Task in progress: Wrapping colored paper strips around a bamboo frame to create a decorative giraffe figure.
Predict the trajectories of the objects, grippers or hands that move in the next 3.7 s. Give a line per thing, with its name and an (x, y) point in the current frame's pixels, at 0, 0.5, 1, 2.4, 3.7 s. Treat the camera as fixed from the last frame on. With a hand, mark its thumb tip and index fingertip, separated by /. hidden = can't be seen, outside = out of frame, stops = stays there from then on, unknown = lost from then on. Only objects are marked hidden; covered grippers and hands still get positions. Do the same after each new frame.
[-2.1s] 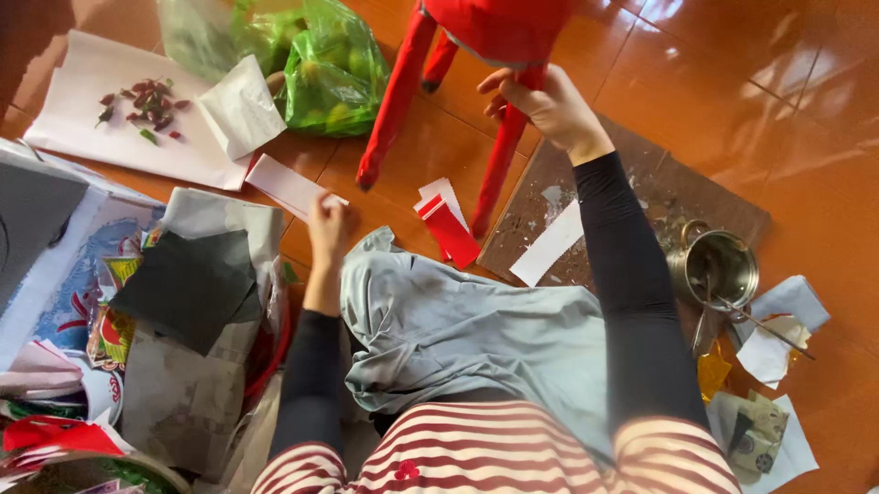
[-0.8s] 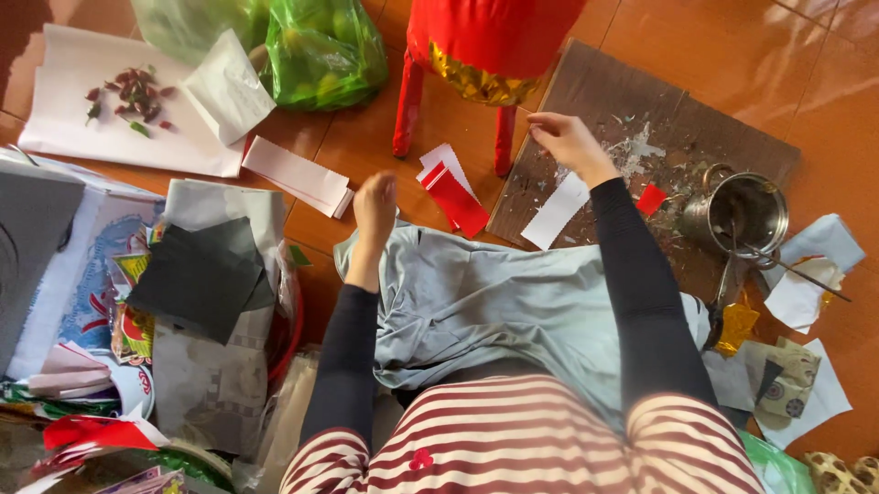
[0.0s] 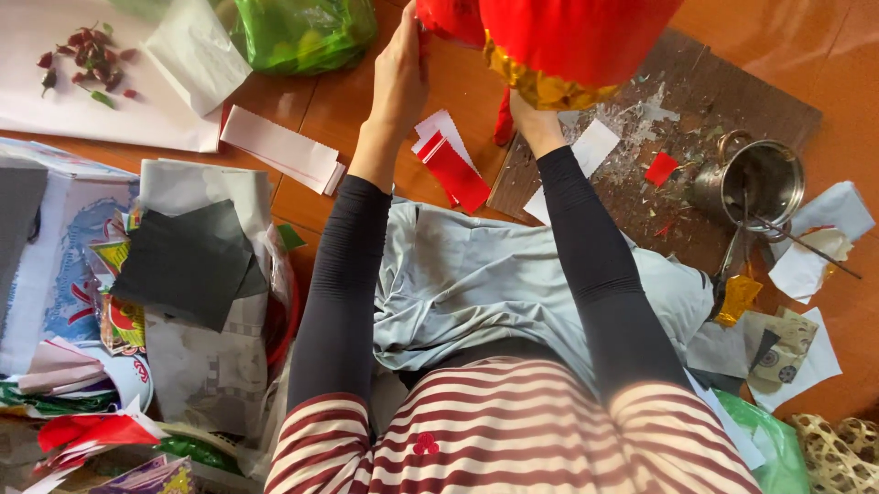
red paper animal figure: (543, 41) (520, 32) (541, 28) (533, 44) outside
left hand: (419, 50)/outside (416, 47)/outside (417, 71)/outside (425, 77)/(413, 62) (405, 105)/(393, 78)
right hand: (517, 79)/(513, 74) (494, 121)/(512, 87) (481, 142)/(498, 135) (421, 49)/(402, 12) (503, 98)/(498, 79)

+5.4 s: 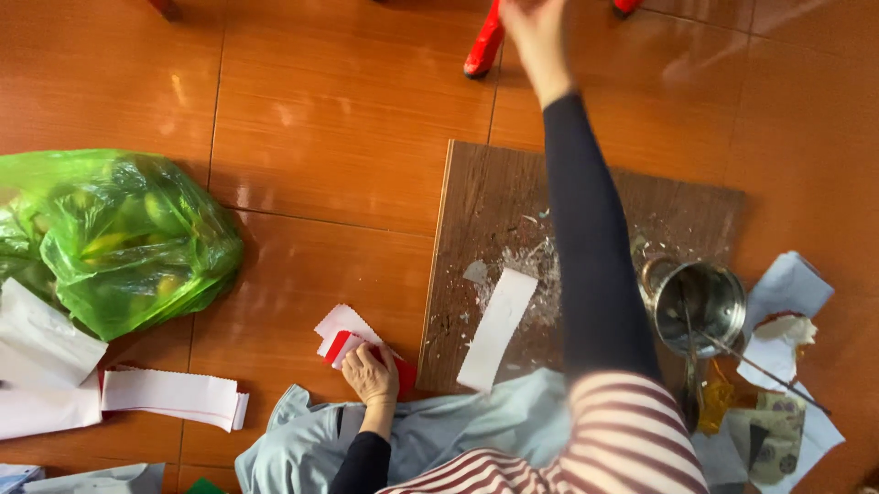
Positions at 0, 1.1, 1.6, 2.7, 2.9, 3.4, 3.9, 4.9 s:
red paper animal figure: (488, 34) (584, 254) stops
grey paper-covered bamboo animal frame: hidden outside outside (578, 384) outside (474, 332) (345, 487) (437, 374)
left hand: (382, 346)/(368, 346) outside outside outside/(482, 493) (331, 493)/(328, 480) (358, 479)/(365, 463) (349, 459)/(341, 434) outside/(329, 466)
right hand: (504, 0)/outside outside outside outside outside/(625, 483) outside/(623, 479) (614, 492)/(594, 443) (517, 357)/(526, 351)

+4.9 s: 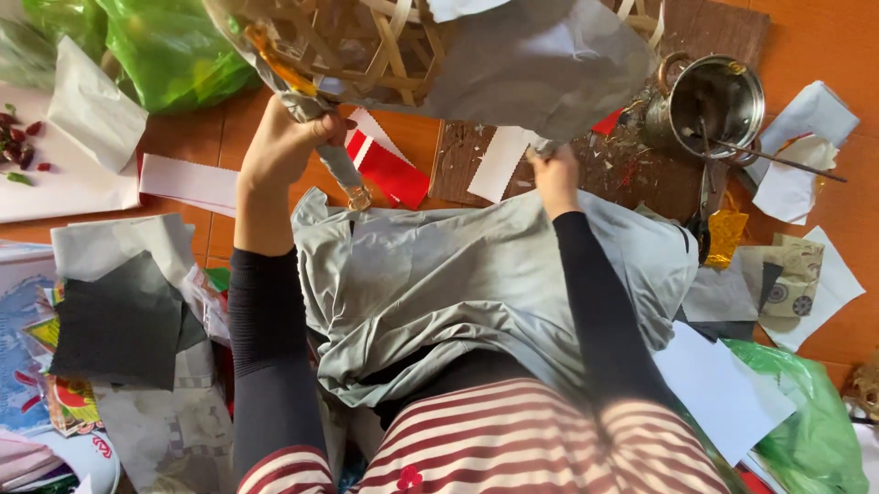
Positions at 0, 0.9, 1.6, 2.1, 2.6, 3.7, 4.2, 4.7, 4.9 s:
grey paper-covered bamboo animal frame: (453, 55) (464, 68) outside (375, 2) (416, 26) stops
long pink and red paper strips: (190, 184) (190, 184) (190, 184) (190, 184) (190, 184) (206, 217) (420, 255) (676, 347) (686, 443)
left hand: (336, 124)/(340, 118) (366, 177)/(330, 129) (250, 139)/(214, 111) (300, 144)/(277, 117) (274, 227)/(276, 225) (211, 256)/(202, 255) (459, 310)/(457, 295) (480, 317)/(498, 290) (523, 356)/(555, 340)
right hand: (530, 149)/(539, 143) (524, 171)/(540, 134) (466, 173)/(470, 140) (442, 135)/(423, 144) (424, 268)/(421, 267) (429, 247)/(428, 247) (418, 276)/(399, 233) (817, 372)/(837, 340) (790, 489)/outside

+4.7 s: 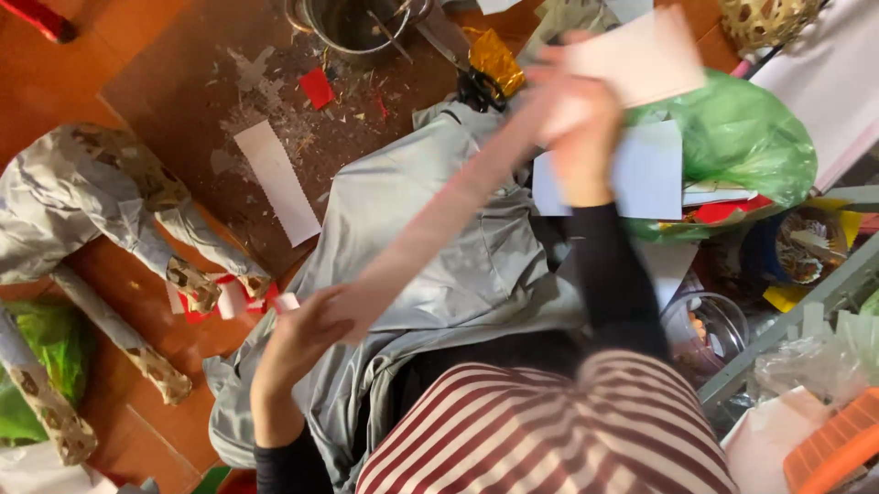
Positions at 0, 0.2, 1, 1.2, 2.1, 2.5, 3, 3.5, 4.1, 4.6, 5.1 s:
long pink and red paper strips: (474, 185) (588, 223) (543, 237) stops
dark grey paper sheet: hidden hidden (563, 34) (562, 40) (558, 66) (568, 68) outside (334, 239) (299, 247) (201, 339) (280, 307)
light grey paper scrap: (531, 84) (531, 84) (531, 84) (540, 76) outside stops
left hand: (345, 320)/(337, 289) (404, 309)/(414, 272) (378, 288)/(374, 265) (338, 269)/(336, 258) (331, 266)/(331, 259) (334, 261)/(334, 253) (326, 248)/(325, 240) (309, 254)/(312, 239) (279, 281)/(285, 268) (196, 375)/(195, 356) (243, 326)/(248, 311)
right hand: (575, 82)/(567, 36) (722, 149)/(760, 121) (560, 75)/(583, 37) (570, 69)/(576, 64) (606, 48)/(617, 52) (590, 65)/(601, 69) (583, 21)/(591, 19) (351, 231)/(338, 205) (326, 223)/(310, 201) (251, 237)/(245, 233) (266, 261)/(257, 224)

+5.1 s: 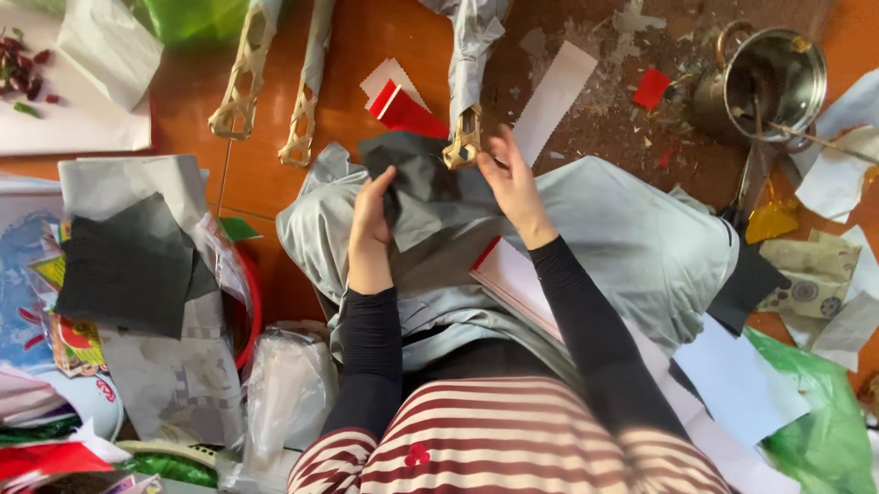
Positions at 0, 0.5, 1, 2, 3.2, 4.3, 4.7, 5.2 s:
dark grey paper sheet: (426, 188) (547, 140) (585, 125) stops
white paper sheet: (738, 381) (738, 381) (738, 381) (705, 356) (580, 193) (459, 162) (451, 155) (450, 147)
left hand: (391, 167)/(400, 160) (376, 179)/(373, 165) (459, 189)/(460, 180) (468, 201)/(473, 196) (532, 239)/(549, 200) (434, 99)/(458, 60) (446, 87)/(465, 42) (449, 85)/(468, 43)
right hand: (480, 159)/(498, 125) (577, 162)/(613, 121) (697, 212)/(715, 198) (754, 403)/(756, 413) (579, 264)/(584, 255) (483, 31)/(496, 54) (485, 64)/(475, 39) (488, 43)/(495, 4)

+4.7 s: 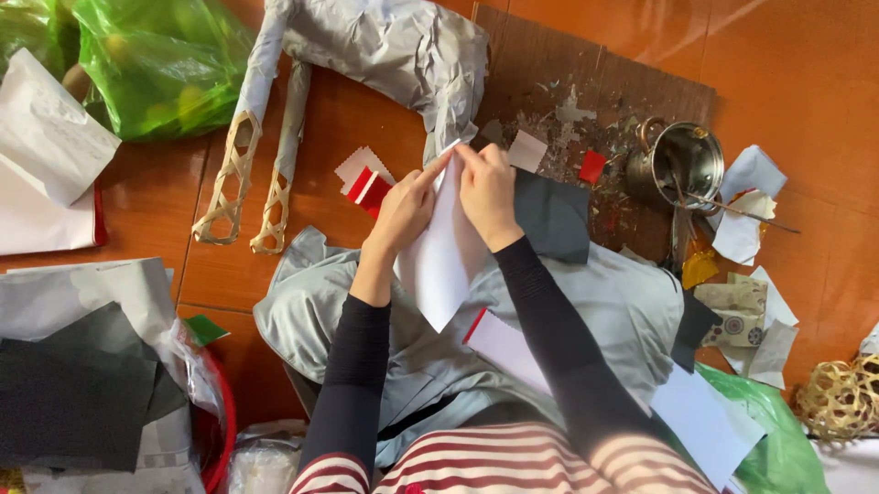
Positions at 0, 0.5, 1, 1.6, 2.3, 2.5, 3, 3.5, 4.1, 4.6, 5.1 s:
white paper sheet: (442, 254) (443, 246) (452, 237) (436, 238) (438, 232) (452, 197) (455, 206) (457, 203) (454, 197) (458, 182) (448, 181)
left hand: (429, 190)/(448, 154) (433, 189)/(452, 155) (429, 186)/(449, 158) (427, 188)/(447, 154) (422, 192)/(404, 160) (452, 213)/(438, 178) (457, 215)/(449, 190) (454, 207)/(456, 199) (460, 219)/(454, 201) (430, 203)/(455, 208) (436, 198)/(445, 197)
right hand: (464, 170)/(454, 150) (468, 154)/(473, 124) (465, 141)/(474, 160) (443, 184)/(465, 157) (442, 174)/(458, 155) (455, 168)/(442, 169) (494, 199)/(473, 200) (465, 241)/(460, 231) (455, 261)/(447, 248) (453, 223)/(456, 221) (454, 235)/(457, 214)

